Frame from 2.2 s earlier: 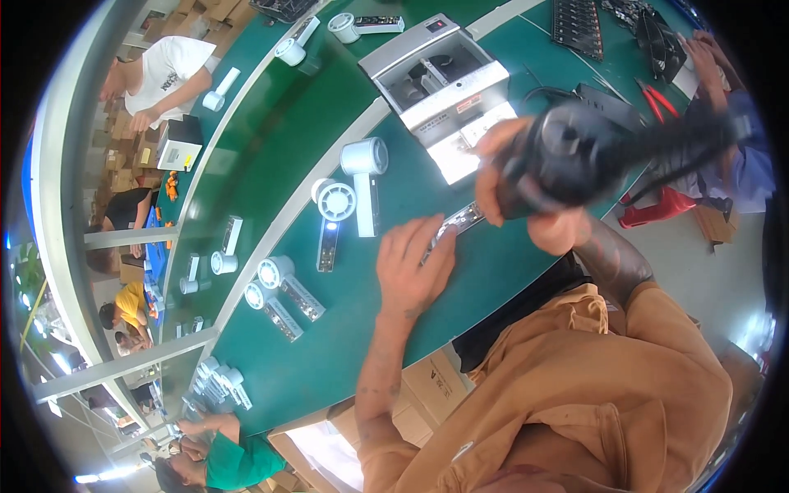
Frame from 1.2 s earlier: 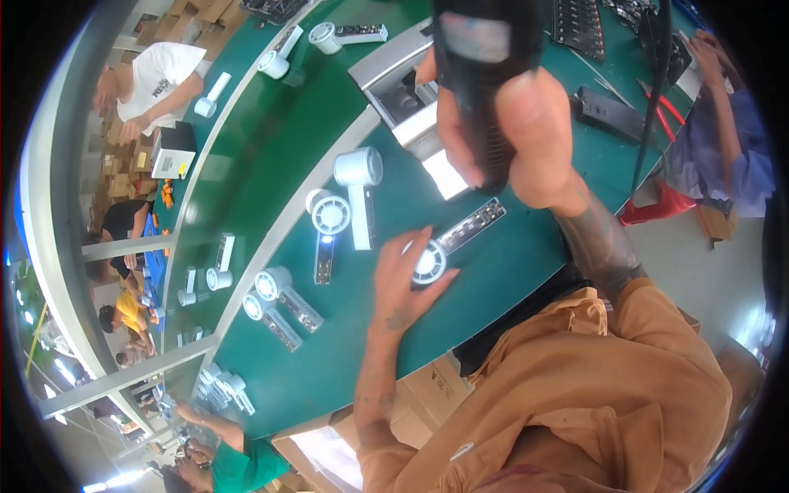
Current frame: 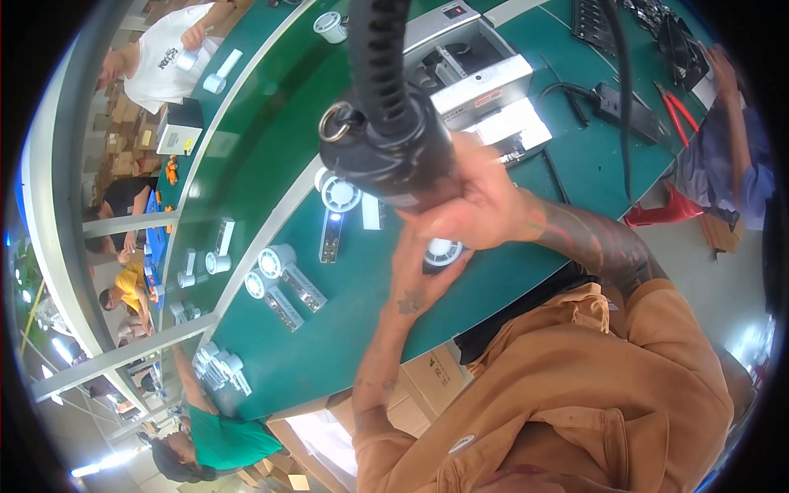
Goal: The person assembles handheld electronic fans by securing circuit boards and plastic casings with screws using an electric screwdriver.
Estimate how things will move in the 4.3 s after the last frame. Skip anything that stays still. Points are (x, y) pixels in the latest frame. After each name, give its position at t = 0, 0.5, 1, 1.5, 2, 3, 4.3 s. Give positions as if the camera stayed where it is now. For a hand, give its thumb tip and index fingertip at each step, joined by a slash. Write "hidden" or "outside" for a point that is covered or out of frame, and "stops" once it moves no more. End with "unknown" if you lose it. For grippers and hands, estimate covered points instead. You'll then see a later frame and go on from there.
black electric screwdriver: (392, 154) (435, 143) (632, 80) (563, 57) (499, 105) (457, 175) (428, 180)
light blue handheld fan: (446, 249) (447, 247) (469, 223) (471, 224) (453, 236) (445, 254) (473, 253)
left hand: (466, 255)/(448, 216) (465, 251)/(448, 210) (461, 251)/(442, 204) (461, 250)/(444, 204) (465, 252)/(444, 207) (465, 265)/(456, 232) (467, 268)/(468, 235)
right hand: (402, 237)/(392, 175) (435, 219)/(408, 164) (711, 140)/(538, 3) (597, 140)/(478, 44) (567, 136)/(419, 120) (437, 274)/(390, 184) (427, 236)/(404, 177)

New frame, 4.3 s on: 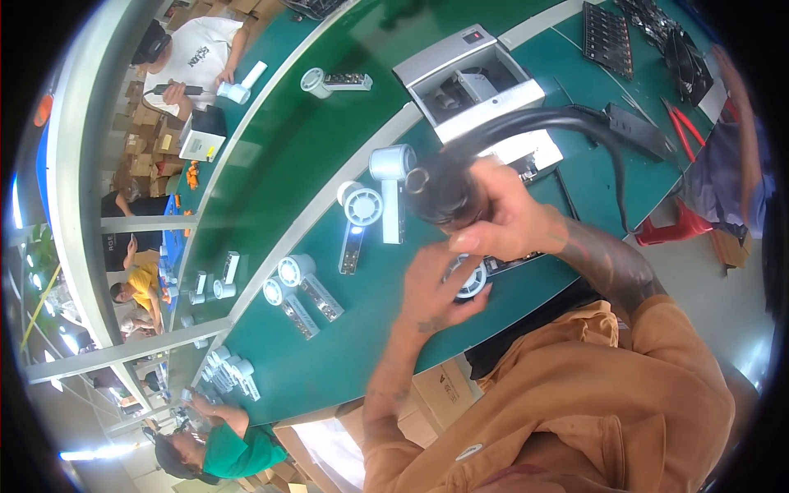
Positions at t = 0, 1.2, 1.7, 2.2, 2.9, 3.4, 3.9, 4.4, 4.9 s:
black electric screwdriver: (448, 197) (440, 162) (451, 157) (460, 169) (462, 169) (451, 160) (453, 162) (502, 155) (486, 164)
light blue handheld fan: (487, 269) (316, 149) (336, 148) (298, 191) stops
light blue handheld fan: (335, 83) (335, 83) (335, 83) (335, 83) (329, 88) (337, 47) (446, 318) (460, 300) (465, 301)
left hand: (481, 284)/(482, 252) (296, 176)/(276, 175) (317, 169)/(298, 166) (309, 122)/(304, 91) (308, 127)/(309, 113) (292, 135)/(281, 126) (410, 327)/(397, 309) (450, 314)/(440, 294) (444, 309)/(444, 287)
right hand: (446, 249)/(426, 195) (432, 204)/(416, 168) (445, 200)/(427, 163) (451, 215)/(436, 163) (454, 218)/(437, 164) (443, 201)/(432, 167) (444, 202)/(434, 164) (509, 188)/(456, 149) (481, 202)/(447, 162)

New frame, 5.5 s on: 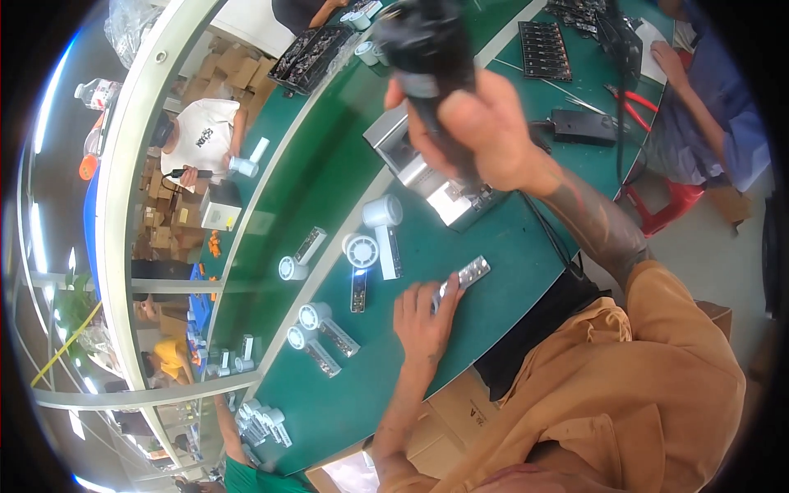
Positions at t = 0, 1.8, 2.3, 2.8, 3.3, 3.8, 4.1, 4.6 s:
black electric screwdriver: (438, 86) (442, 134) (448, 131) (438, 167) (458, 168) (466, 122) (439, 115) (440, 117)
light blue handheld fan: (459, 281) (459, 241) stops
left hand: (455, 292)/(455, 277) (465, 259)/(462, 243) (468, 258)/(463, 243) (462, 264)/(456, 250) (461, 261)/(456, 245) (458, 261)/(454, 245) (458, 263)/(454, 245) (459, 267)/(455, 250)
right hand: (428, 105)/(403, 112) (437, 147)/(430, 158) (460, 141)/(421, 148) (444, 206)/(419, 169) (475, 201)/(428, 185) (492, 113)/(425, 145) (452, 76)/(405, 135) (451, 85)/(415, 141)

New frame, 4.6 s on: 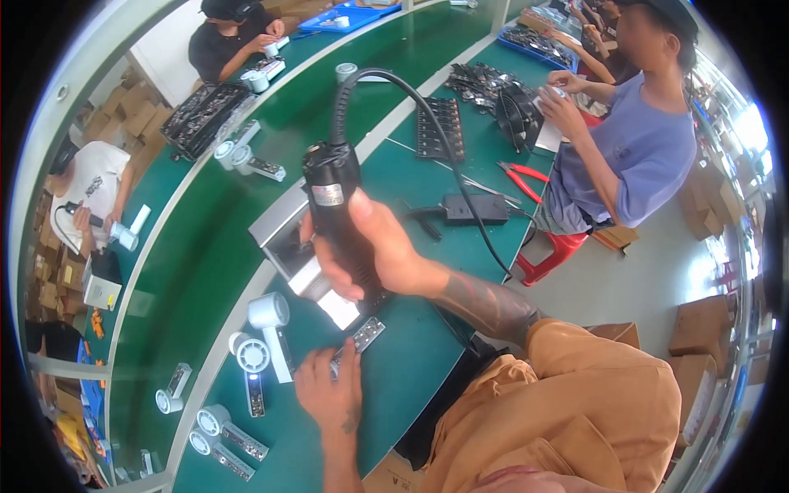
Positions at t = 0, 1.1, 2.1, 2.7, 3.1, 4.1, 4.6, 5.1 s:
black electric screwdriver: (343, 219) (388, 185) (362, 241) (363, 238) (370, 236) (397, 283) (328, 200) (357, 231)
left hand: (355, 359)/(350, 343) (360, 353)/(356, 338) (358, 355)/(354, 340) (359, 356)/(356, 340) (358, 355)/(355, 339) (361, 355)/(357, 340) (350, 374)/(318, 347) (369, 368)/(330, 338)
right hand: (360, 185)/(311, 243) (426, 163)/(326, 187) (397, 246)/(320, 264) (384, 236)/(331, 267) (389, 227)/(333, 265) (427, 346)/(336, 299) (352, 194)/(302, 222) (372, 213)/(314, 268)

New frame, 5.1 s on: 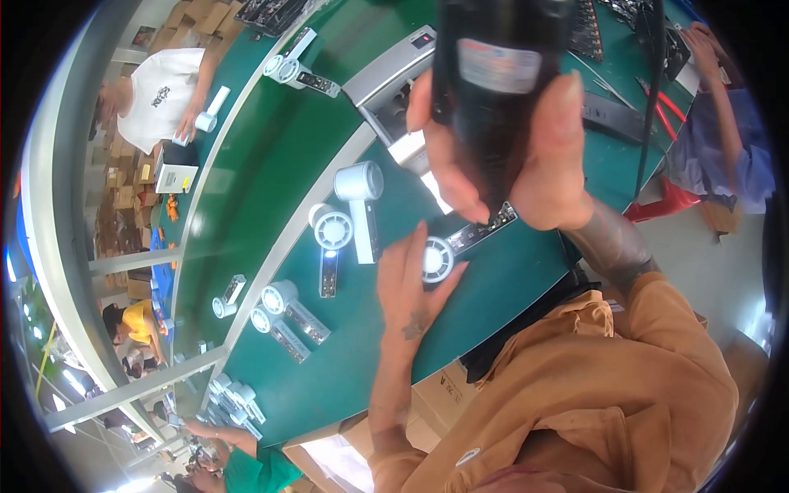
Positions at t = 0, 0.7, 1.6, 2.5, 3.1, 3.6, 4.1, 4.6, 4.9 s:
black electric screwdriver: (496, 92) (458, 128) (394, 194) (561, 95) (531, 77) (467, 111) (450, 124) (458, 137) (456, 143)
light blue handheld fan: (464, 242) (457, 245) (442, 268) (467, 238) (468, 237) (460, 241) (459, 245) stops
left hand: (459, 266)/(424, 226) (461, 266)/(426, 226) (459, 267)/(437, 237) (456, 261)/(426, 222) stops
right hand: (525, 69)/(424, 137) (510, 139)/(383, 159) (404, 277)/(371, 216) (620, 192)/(454, 75) (593, 34)/(462, 76) (514, 66)/(413, 130) (492, 94)/(398, 153) (503, 113)/(401, 164) (495, 134)/(403, 178)

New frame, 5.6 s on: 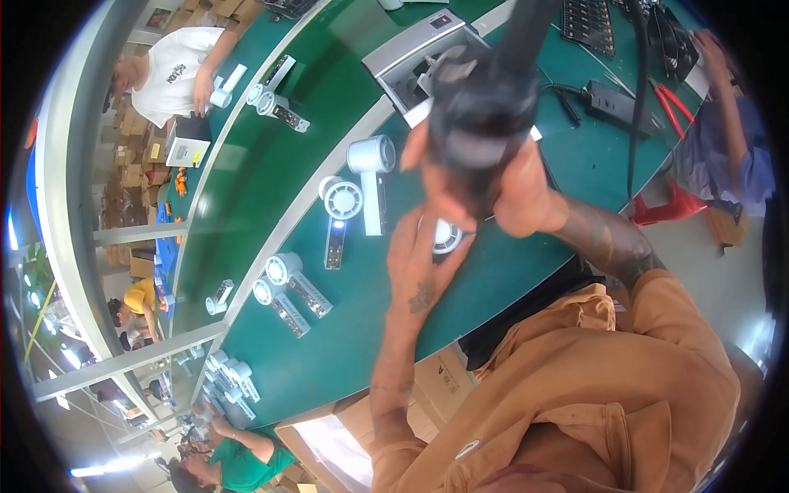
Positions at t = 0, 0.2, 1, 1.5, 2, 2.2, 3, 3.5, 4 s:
black electric screwdriver: (478, 123) (500, 83) (623, 11) (576, 20) (551, 17) (552, 17) outside (528, 31) (534, 30)
light blue handheld fan: (451, 233) (464, 221) (476, 216) (474, 248) (310, 144) (298, 168) (310, 164) stops
light blue handheld fan: (282, 112) (282, 112) (282, 112) (282, 112) (282, 112) (282, 112) (259, 115) (429, 88) (522, 218)
left hand: (466, 239)/(439, 204) (465, 238)/(435, 196) (462, 237)/(437, 195) (449, 265)/(425, 231) (281, 185)/(266, 177) (279, 193)/(263, 181) (254, 156)/(245, 144) (287, 215)/(272, 204) (502, 240)/(489, 235)
right hand: (514, 163)/(409, 160) (558, 49)/(433, 92) unknown

